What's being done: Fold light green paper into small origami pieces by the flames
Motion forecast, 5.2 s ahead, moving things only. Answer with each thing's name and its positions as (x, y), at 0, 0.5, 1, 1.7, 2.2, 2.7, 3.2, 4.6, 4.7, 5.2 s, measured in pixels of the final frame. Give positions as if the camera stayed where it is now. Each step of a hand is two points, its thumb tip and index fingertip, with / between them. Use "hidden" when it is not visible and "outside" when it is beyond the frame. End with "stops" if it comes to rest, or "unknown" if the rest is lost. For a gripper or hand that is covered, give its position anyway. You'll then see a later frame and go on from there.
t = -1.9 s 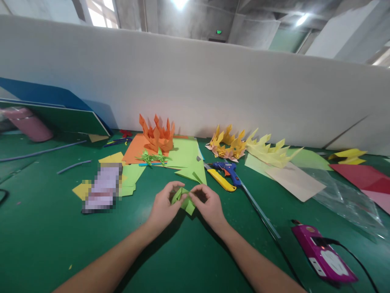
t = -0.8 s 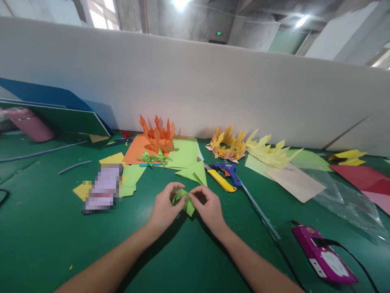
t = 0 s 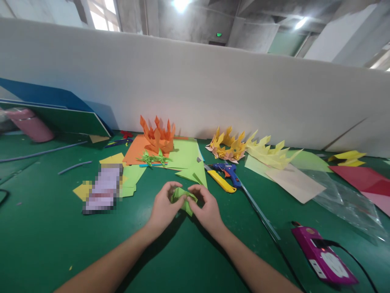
small folded light green paper: (185, 199) (187, 201) (186, 200) (180, 192) stops
left hand: (184, 196)/(181, 188) (185, 199)/(182, 191) (185, 196)/(179, 188) (180, 186)/(173, 183) (186, 190)/(178, 184) (185, 192)/(177, 184) (186, 192)/(179, 184) (185, 196)/(181, 185) stops
right hand: (190, 198)/(189, 192) (195, 197)/(198, 188) (192, 197)/(196, 185) (186, 199)/(188, 196) (193, 194)/(189, 193) (190, 197)/(186, 197) (190, 198)/(185, 200) stops

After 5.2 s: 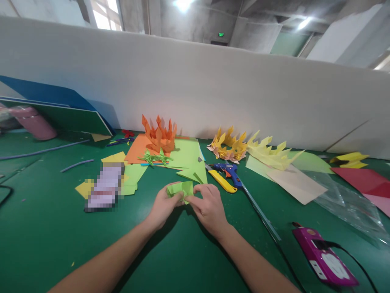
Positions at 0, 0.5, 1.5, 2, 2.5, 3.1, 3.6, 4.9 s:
small folded light green paper: (182, 190) (182, 191) (181, 190) (182, 192) (183, 199) (186, 204) (187, 203) (185, 196)
left hand: (187, 193)/(182, 185) (187, 194)/(183, 185) (185, 190)/(180, 182) (188, 192)/(185, 189) (189, 194)/(187, 190) (187, 192)/(184, 194) (187, 191)/(179, 196) (183, 191)/(183, 189)
right hand: (190, 197)/(185, 200) (188, 199)/(185, 199) (198, 194)/(193, 185) (190, 194)/(190, 197) (190, 197)/(196, 204) (192, 193)/(195, 201) (192, 193)/(192, 199) (197, 193)/(201, 188)

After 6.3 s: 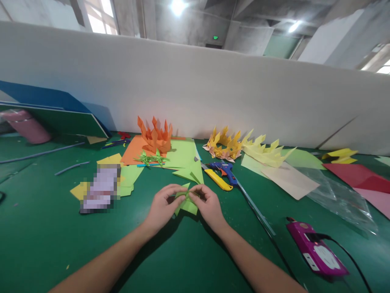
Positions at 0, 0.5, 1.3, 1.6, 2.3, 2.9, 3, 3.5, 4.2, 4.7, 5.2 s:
small folded light green paper: (186, 201) (186, 202) (184, 199) (184, 199) (181, 196) (178, 191) stops
left hand: (184, 197)/(188, 193) (184, 197)/(186, 194) (185, 197)/(174, 187) (185, 198)/(175, 188) (182, 193)/(173, 186) (180, 187)/(177, 187) (181, 187)/(180, 189) (180, 187)/(175, 197) (182, 190)/(179, 197) (185, 194)/(182, 196) (183, 193)/(181, 195)
right hand: (189, 193)/(190, 193) (189, 194)/(190, 195) (189, 196)/(189, 187) (188, 199)/(191, 183) (188, 196)/(194, 186) (186, 196)/(187, 193) (187, 195)/(187, 195) (187, 200)/(179, 203) (188, 200)/(181, 203) (189, 198)/(182, 201) (187, 202)/(181, 205)

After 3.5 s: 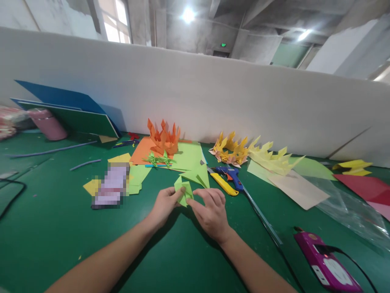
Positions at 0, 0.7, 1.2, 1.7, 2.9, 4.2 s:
left hand: (188, 187)/(182, 197) (189, 190)/(185, 197) (192, 194)/(188, 197) (190, 194)/(188, 195) (185, 198)/(182, 189) (189, 193)/(178, 185)
right hand: (194, 201)/(186, 203) (194, 200)/(188, 203) (196, 199)/(188, 202) (194, 202)/(187, 205) (186, 199)/(190, 189) (186, 193)/(191, 202)

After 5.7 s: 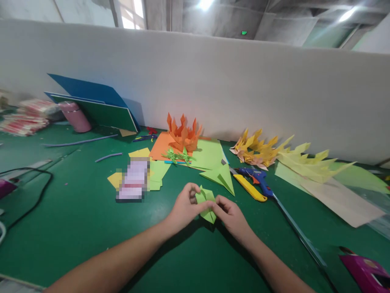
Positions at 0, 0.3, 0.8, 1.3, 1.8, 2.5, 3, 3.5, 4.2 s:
small folded light green paper: (206, 204) (200, 211) (200, 214) (201, 216) (197, 218) (199, 220) (200, 199) stops
left hand: (213, 202)/(202, 193) (204, 203)/(202, 197) (199, 211)/(199, 209) (202, 206)/(198, 211) (199, 215)/(193, 215) (202, 211)/(199, 214) (193, 192)/(198, 192) (200, 206)/(197, 201) (194, 199)/(193, 196)
right hand: (210, 201)/(220, 212) (204, 208)/(213, 216) (203, 206)/(207, 211) (206, 206)/(206, 213) (203, 209)/(203, 217) (204, 208)/(206, 214) (208, 190)/(201, 191) (210, 192)/(204, 191) (207, 196)/(207, 196)

